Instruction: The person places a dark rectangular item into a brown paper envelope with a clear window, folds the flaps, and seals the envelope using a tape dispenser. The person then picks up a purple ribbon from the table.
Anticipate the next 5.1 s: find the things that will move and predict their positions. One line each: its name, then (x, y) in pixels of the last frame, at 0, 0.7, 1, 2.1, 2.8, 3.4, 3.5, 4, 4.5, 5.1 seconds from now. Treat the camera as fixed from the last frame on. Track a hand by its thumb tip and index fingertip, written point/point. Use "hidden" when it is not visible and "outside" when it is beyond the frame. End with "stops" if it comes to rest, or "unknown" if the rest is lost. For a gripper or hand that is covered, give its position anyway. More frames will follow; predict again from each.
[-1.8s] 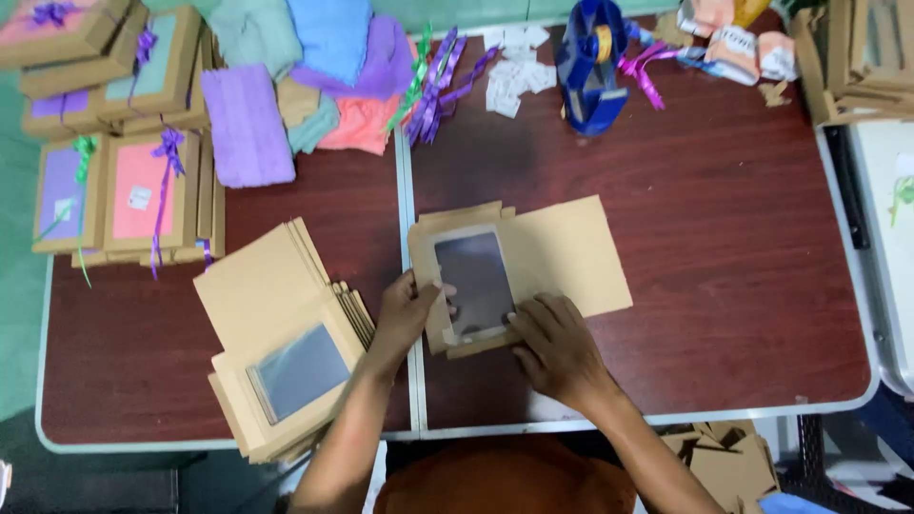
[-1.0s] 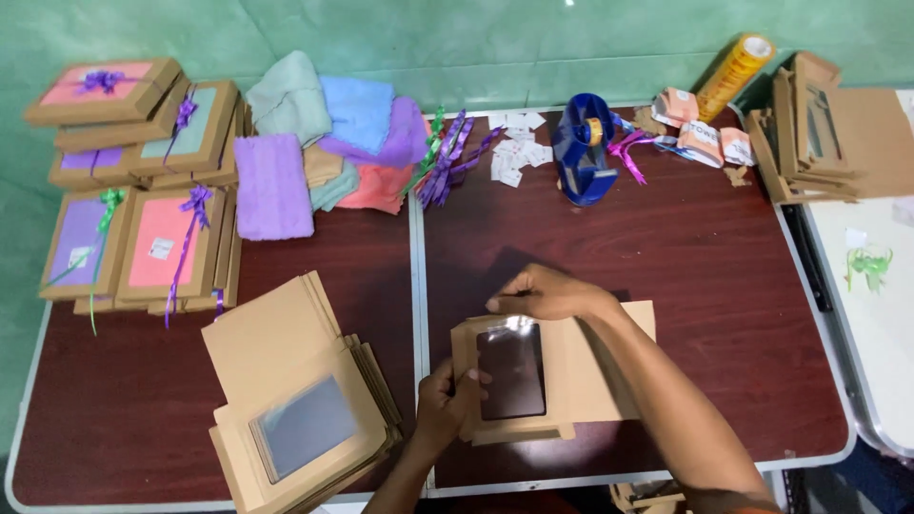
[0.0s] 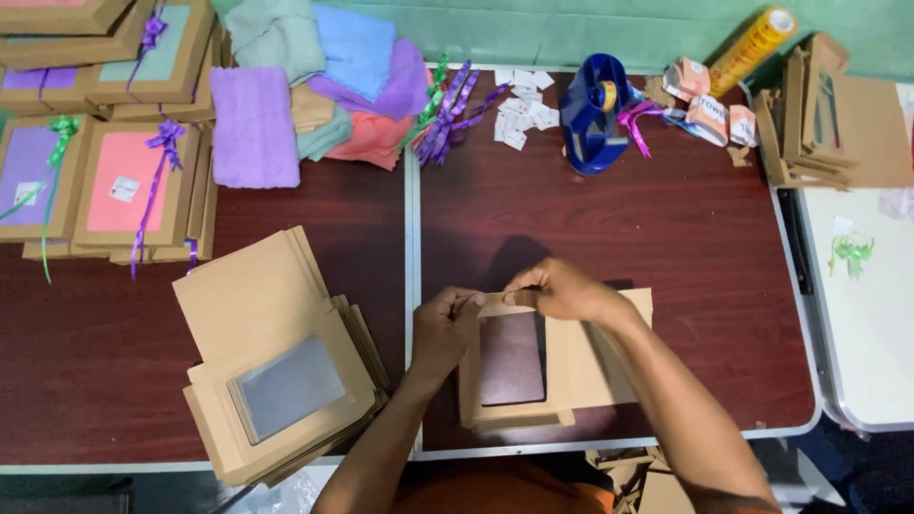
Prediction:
brown cardboard box with clear window: (554, 356) (549, 350) (551, 348) (554, 349) (553, 328) (532, 256) (531, 257) (531, 260) (518, 263) (513, 263)
left hand: (477, 298)/(483, 300) (465, 290)/(466, 294) (471, 286)/(470, 290) (458, 290)/(470, 279) (461, 300)/(461, 286) (454, 323)/(426, 301) (439, 332)/(417, 299) (462, 340)/(465, 338) (482, 353)/(467, 345) (473, 362)/(467, 339)
right hand: (507, 300)/(504, 304) (552, 274)/(549, 288) (553, 294)/(547, 296) (539, 291)/(526, 282) (528, 265)/(524, 261) (519, 354)/(518, 355) (527, 354)/(524, 355) (555, 355)/(557, 352) (548, 353)/(561, 356) (561, 364)/(586, 347)

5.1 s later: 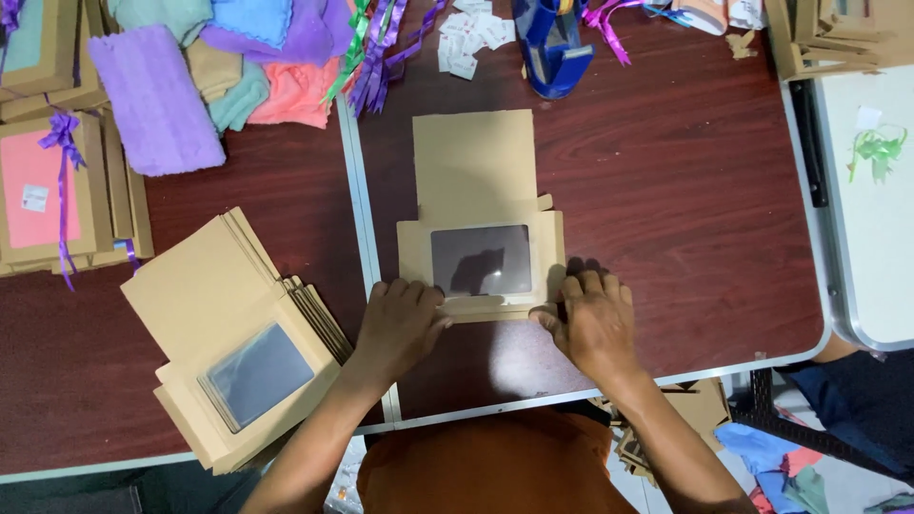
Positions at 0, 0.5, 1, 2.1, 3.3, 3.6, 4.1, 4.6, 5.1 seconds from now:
brown cardboard box with clear window: (478, 217) (472, 224) (526, 252) (521, 248) (520, 246) stops
left hand: (446, 327)/(437, 305) (446, 334)/(441, 330) (444, 311)/(452, 294) (460, 348)/(450, 330) (467, 328)/(453, 317) stops
right hand: (540, 320)/(567, 299) (544, 276)/(575, 267) (540, 347)/(538, 347) (500, 327)/(508, 335) (488, 318)/(500, 319) (482, 320)/(495, 311) (515, 318)/(526, 298) (535, 308)/(541, 296) (541, 318)/(538, 298)

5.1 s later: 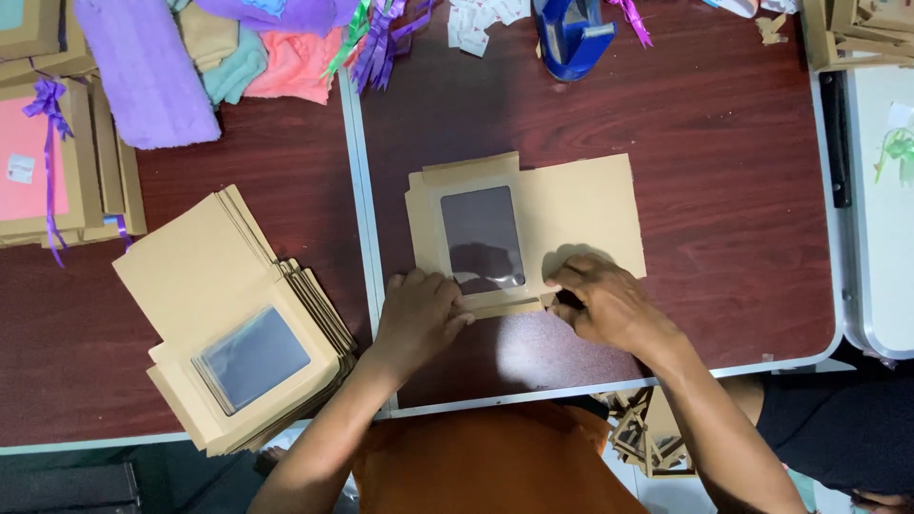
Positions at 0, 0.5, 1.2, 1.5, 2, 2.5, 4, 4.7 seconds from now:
brown cardboard box with clear window: (524, 231) (523, 232) (528, 238) (528, 241) (525, 247) (525, 255) (482, 242) (473, 232)
left hand: (465, 321)/(455, 308) (464, 319)/(456, 307) (422, 188)/(408, 164) (415, 186)/(416, 173) (420, 201)/(422, 187) (419, 210)/(422, 198) (451, 336)/(432, 332) (438, 322)/(426, 322)
right hand: (549, 310)/(546, 289) (560, 297)/(562, 290) (546, 298)/(560, 287) (542, 301)/(560, 291) (544, 303)/(560, 292) (544, 303)/(560, 293) (540, 280)/(553, 273) (543, 276)/(553, 261)

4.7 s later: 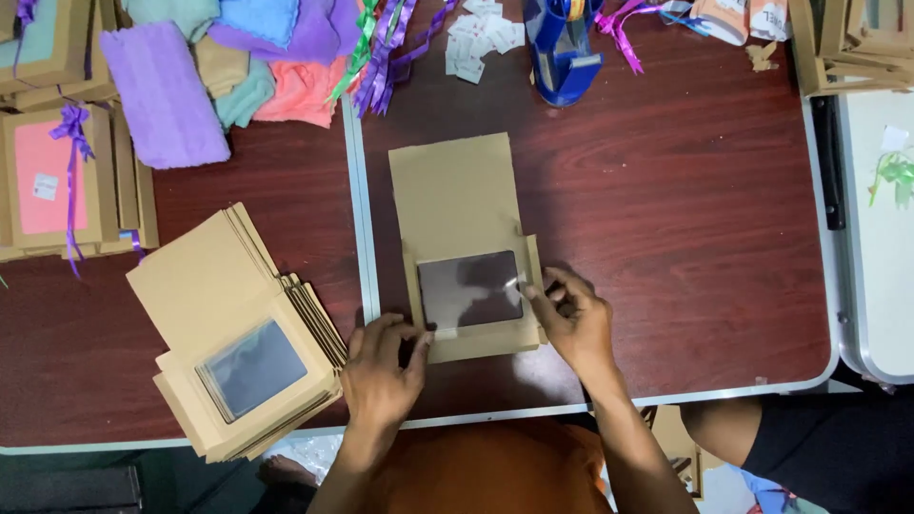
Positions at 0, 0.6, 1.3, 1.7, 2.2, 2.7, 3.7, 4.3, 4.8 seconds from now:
left hand: (426, 336)/(415, 335) (421, 372)/(433, 343) (441, 348)/(435, 345) (454, 348)/(434, 337) (435, 360)/(427, 346) (424, 361)/(427, 360) (427, 367)/(425, 353) (435, 359)/(430, 357) (428, 353)/(421, 345)
right hand: (530, 292)/(540, 278) (537, 351)/(541, 312) (522, 331)/(537, 332) (489, 338)/(526, 322) (542, 345)/(555, 322) (511, 341)/(535, 334) (505, 357)/(521, 332) (526, 346)/(514, 339) (526, 335)/(506, 327)

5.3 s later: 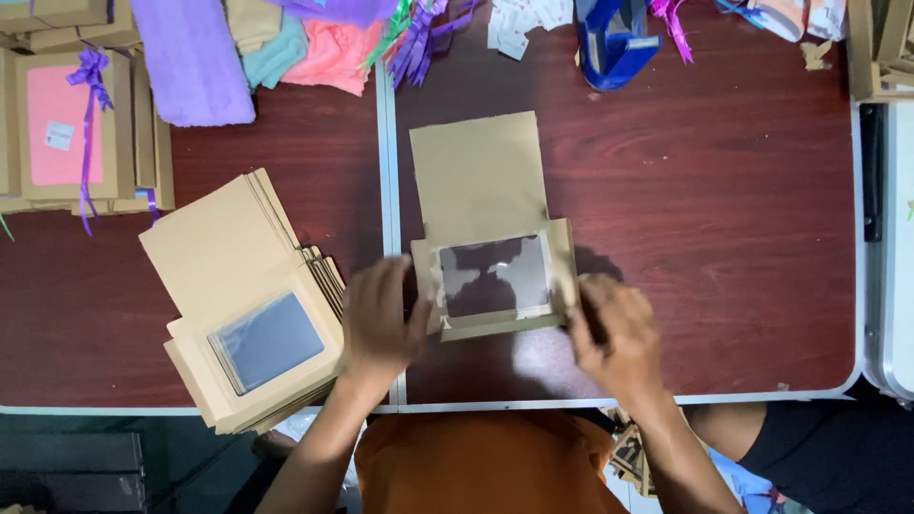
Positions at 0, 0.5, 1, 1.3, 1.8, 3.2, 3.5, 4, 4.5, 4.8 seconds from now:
brown cardboard box with clear window: (486, 230) (489, 242) (478, 254) (459, 257) (452, 282) (471, 339) (468, 338) (462, 341) (456, 339) (450, 338)
left hand: (432, 291)/(415, 262) (423, 247)/(397, 223) (451, 266)/(443, 263) (420, 266)/(433, 277) (425, 318)/(433, 311) (466, 238)/(466, 229) (465, 236)/(463, 228) (462, 237)/(459, 226) (460, 235)/(453, 228) (449, 235)/(446, 229)
right hand: (574, 307)/(577, 288) (581, 274)/(577, 264) (579, 266)/(576, 255) (640, 248)/(584, 233) (579, 249)/(581, 240) (511, 234)/(500, 229) (507, 231)/(496, 226) (492, 245)/(499, 231) (483, 237)/(485, 231) (479, 237)/(475, 232)

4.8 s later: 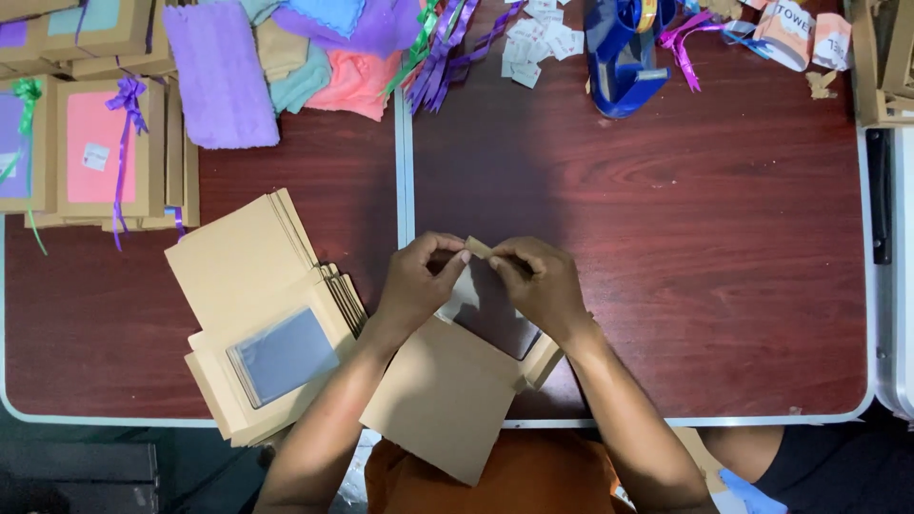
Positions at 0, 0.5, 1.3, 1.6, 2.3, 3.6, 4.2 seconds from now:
brown cardboard box with clear window: (466, 357) (462, 363) (471, 344) (471, 347) (515, 335) (535, 309) (557, 282)
left hand: (466, 255)/(463, 250) (460, 252)/(467, 243) (415, 236)/(424, 232) (419, 240)/(426, 237) (505, 245)/(505, 233) (479, 213)/(483, 196) (456, 248)/(450, 239)
right hand: (495, 258)/(491, 253) (491, 257)/(488, 255) (531, 278)/(546, 271) (531, 276)/(544, 271) (543, 251)/(552, 238) (592, 234)/(597, 221) (591, 348)/(599, 341)

